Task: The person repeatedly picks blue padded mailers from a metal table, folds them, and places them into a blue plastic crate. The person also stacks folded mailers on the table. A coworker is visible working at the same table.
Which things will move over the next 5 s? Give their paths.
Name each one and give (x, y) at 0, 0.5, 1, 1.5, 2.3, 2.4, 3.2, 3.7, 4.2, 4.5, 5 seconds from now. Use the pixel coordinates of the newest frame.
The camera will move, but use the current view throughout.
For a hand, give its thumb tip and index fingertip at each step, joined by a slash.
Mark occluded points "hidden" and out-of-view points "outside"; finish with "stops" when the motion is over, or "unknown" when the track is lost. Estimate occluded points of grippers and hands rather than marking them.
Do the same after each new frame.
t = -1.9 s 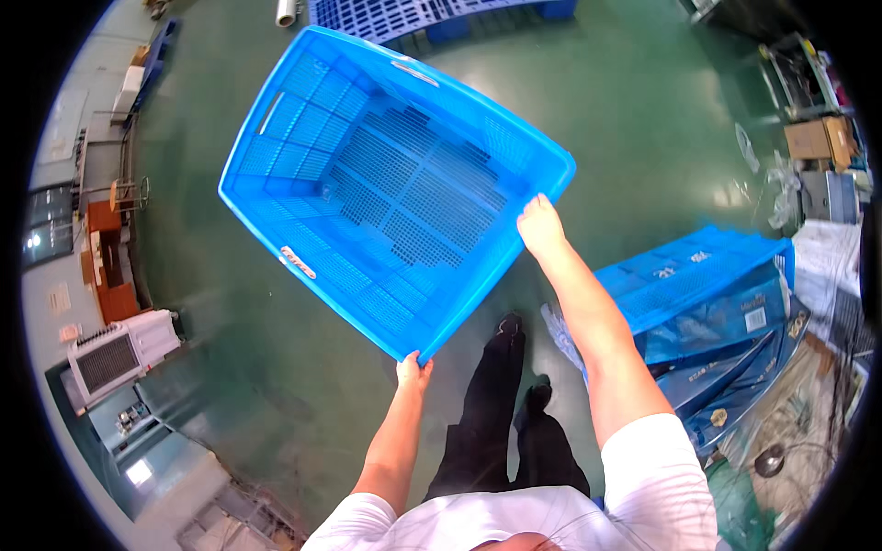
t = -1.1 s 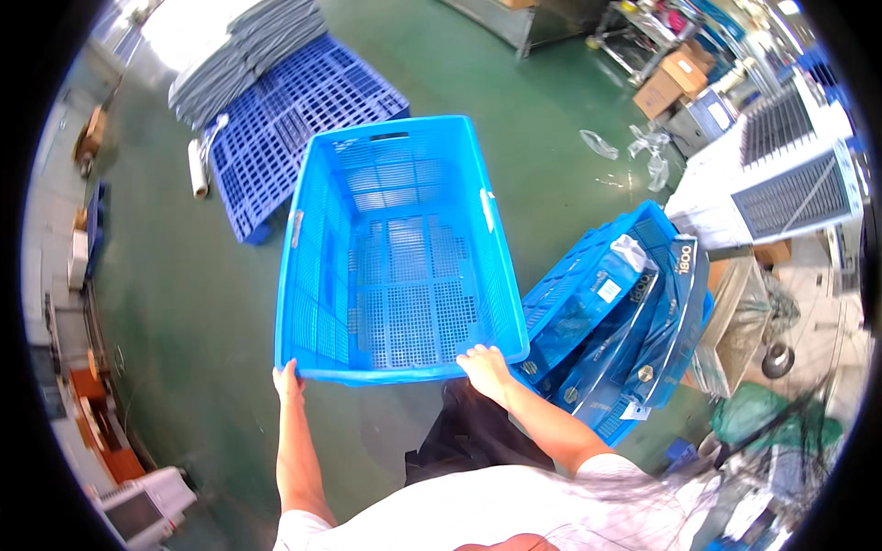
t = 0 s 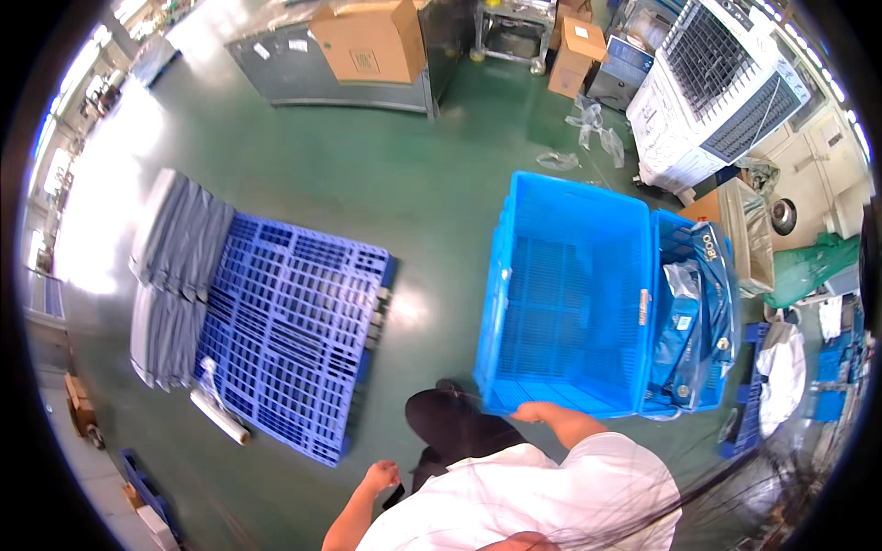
empty blue plastic crate: (568, 296) (573, 225) stops
left hand: (397, 466)/(395, 465) (320, 317)/(324, 306) (409, 66)/(409, 74) outside outside outside outside outside outside outside outside
right hand: (511, 419)/(520, 422) (502, 273)/(506, 269) (529, 75)/(529, 74) (559, 122)/(563, 129) outside outside outside outside outside outside outside

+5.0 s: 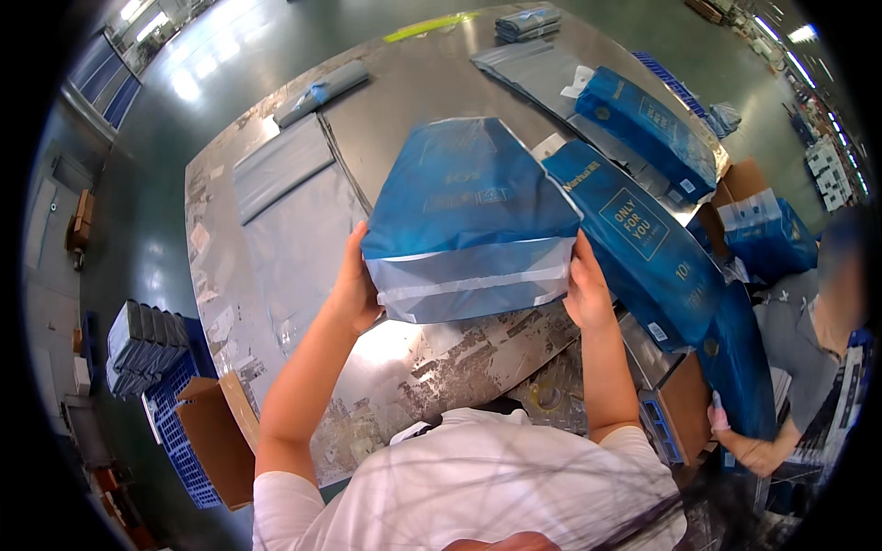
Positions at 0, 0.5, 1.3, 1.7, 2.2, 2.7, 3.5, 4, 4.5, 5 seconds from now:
blue Manhua tissue pack: (471, 218) (484, 204) (458, 201) (447, 214) (454, 243) (211, 399) outside outside outside outside
left hand: (362, 218)/(411, 228) (421, 265)/(384, 210) (443, 296)/(458, 275) (399, 262)/(394, 238) (433, 285)/(411, 253) (305, 493)/(252, 442) outside outside outside outside
right hand: (581, 261)/(565, 215) (572, 264)/(579, 240) (551, 274)/(542, 281) (551, 301)/(538, 308) (526, 271)/(495, 272) (359, 415)/(336, 378) outside outside outside outside

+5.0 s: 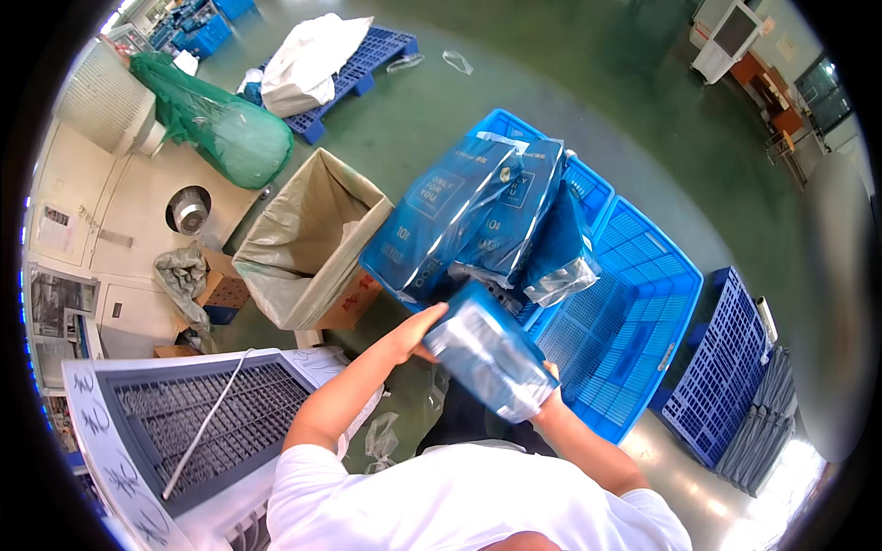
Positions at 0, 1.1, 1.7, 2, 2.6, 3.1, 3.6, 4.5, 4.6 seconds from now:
blue Manhua tissue pack: (489, 351) (500, 301) stops
blue Manhua tissue pack: (441, 214) (435, 209) (380, 269) (412, 290) stops
blue Manhua tissue pack: (517, 209) (517, 209) (517, 209) (517, 209) (509, 203) (512, 198) (500, 171) (498, 184) (497, 184)
blue Manhua tissue pack: (562, 248) (562, 248) (562, 248) (562, 248) (564, 254) (562, 255) (556, 250) (564, 231) (561, 228)
left hand: (446, 306)/(460, 314) (420, 282)/(402, 269) (316, 267)/(328, 247) (379, 285)/(368, 267) (453, 237)/(440, 251) (441, 253)/(440, 260) (425, 139)/(420, 144) (441, 244)/(428, 206) (439, 244)/(427, 207)
right hand: (547, 359)/(511, 352) (484, 181)/(501, 186) (440, 321)/(439, 292) (572, 274)/(599, 263) (550, 295)/(553, 308) (546, 301)/(550, 314) (551, 374)/(548, 380) (539, 278)/(566, 270) (526, 276)/(551, 264)

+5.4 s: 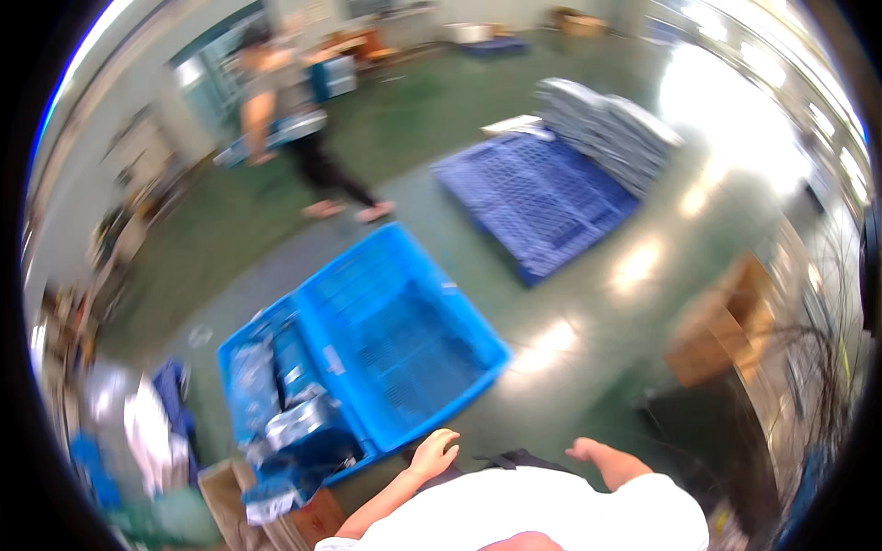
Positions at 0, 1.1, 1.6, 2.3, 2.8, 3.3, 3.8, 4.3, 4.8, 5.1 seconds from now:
blue Manhua tissue pack: hidden hidden hidden (816, 450) (819, 431) (815, 432) (796, 443) (809, 433) (811, 349) (783, 311)
left hand: (456, 449)/(456, 438) (742, 428)/(745, 428) (759, 437)/(754, 437) (788, 439)/(788, 435) (791, 437)/(792, 433) (789, 439)/(785, 440) (796, 421)/(790, 430) (815, 429)/(818, 410) (809, 410)/(812, 368) (796, 403)/(781, 362)
right hand: (562, 453)/(573, 452) (741, 485)/(737, 486) unknown

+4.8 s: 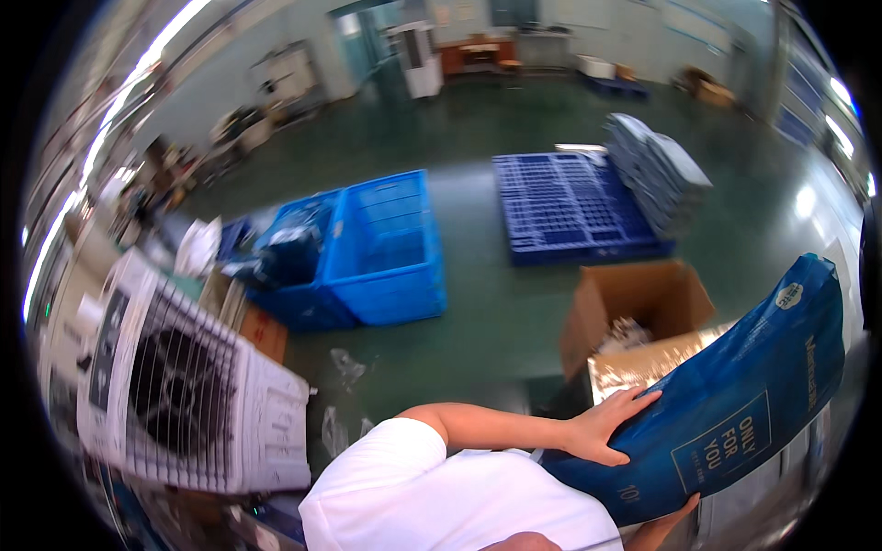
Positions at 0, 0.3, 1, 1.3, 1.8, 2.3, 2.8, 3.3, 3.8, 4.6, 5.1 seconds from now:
blue Manhua tissue pack: (717, 413) (637, 287) (539, 136) (492, 93) (458, 81) (390, 117) (373, 184) (273, 218) (292, 227) (292, 227) hidden
left hand: (620, 461)/(656, 391) (538, 359)/(538, 284) (479, 169)/(457, 144) (449, 122)/(431, 111) (425, 91)/(410, 89) (394, 104)/(377, 114) (370, 148)/(362, 163) (317, 166)/(318, 180) (504, 194)/(512, 199) (522, 224)/(528, 229) (494, 309)/(497, 320)
right hand: (704, 486)/(689, 468) (673, 358)/(653, 351) (575, 176)/(564, 186) (529, 128)/(523, 138) (470, 96)/(467, 106) (416, 102)/(414, 111) (370, 137)/(370, 146) (306, 147)/(299, 152) (422, 133)/(422, 138) (417, 213)/(413, 216) (434, 348)/(430, 359)

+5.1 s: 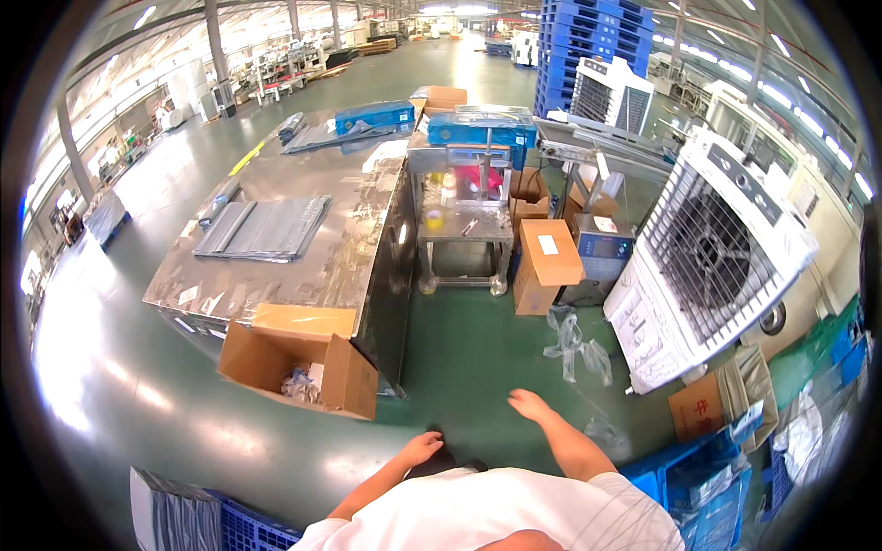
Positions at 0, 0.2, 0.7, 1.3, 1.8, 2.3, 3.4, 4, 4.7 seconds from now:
blue Manhua tissue pack: (480, 134) (480, 134) (480, 134) (485, 138) (414, 148) (336, 181) (333, 153) (342, 137) (337, 122)
left hand: (439, 445)/(437, 438) (443, 389)/(444, 387) (388, 272)/(387, 271) (351, 245)/(349, 248) (356, 225)/(355, 228) (349, 212)/(348, 217) (333, 165)/(337, 166) (335, 137)/(333, 134) (318, 127)/(317, 128)
right hand: (507, 404)/(510, 398) (437, 362)/(434, 356) (429, 264)/(434, 269) (427, 140)/(430, 139) (363, 153)/(371, 152) (364, 146)/(370, 149) (370, 141)/(369, 145) (378, 117)/(374, 114) (362, 109)/(359, 105)

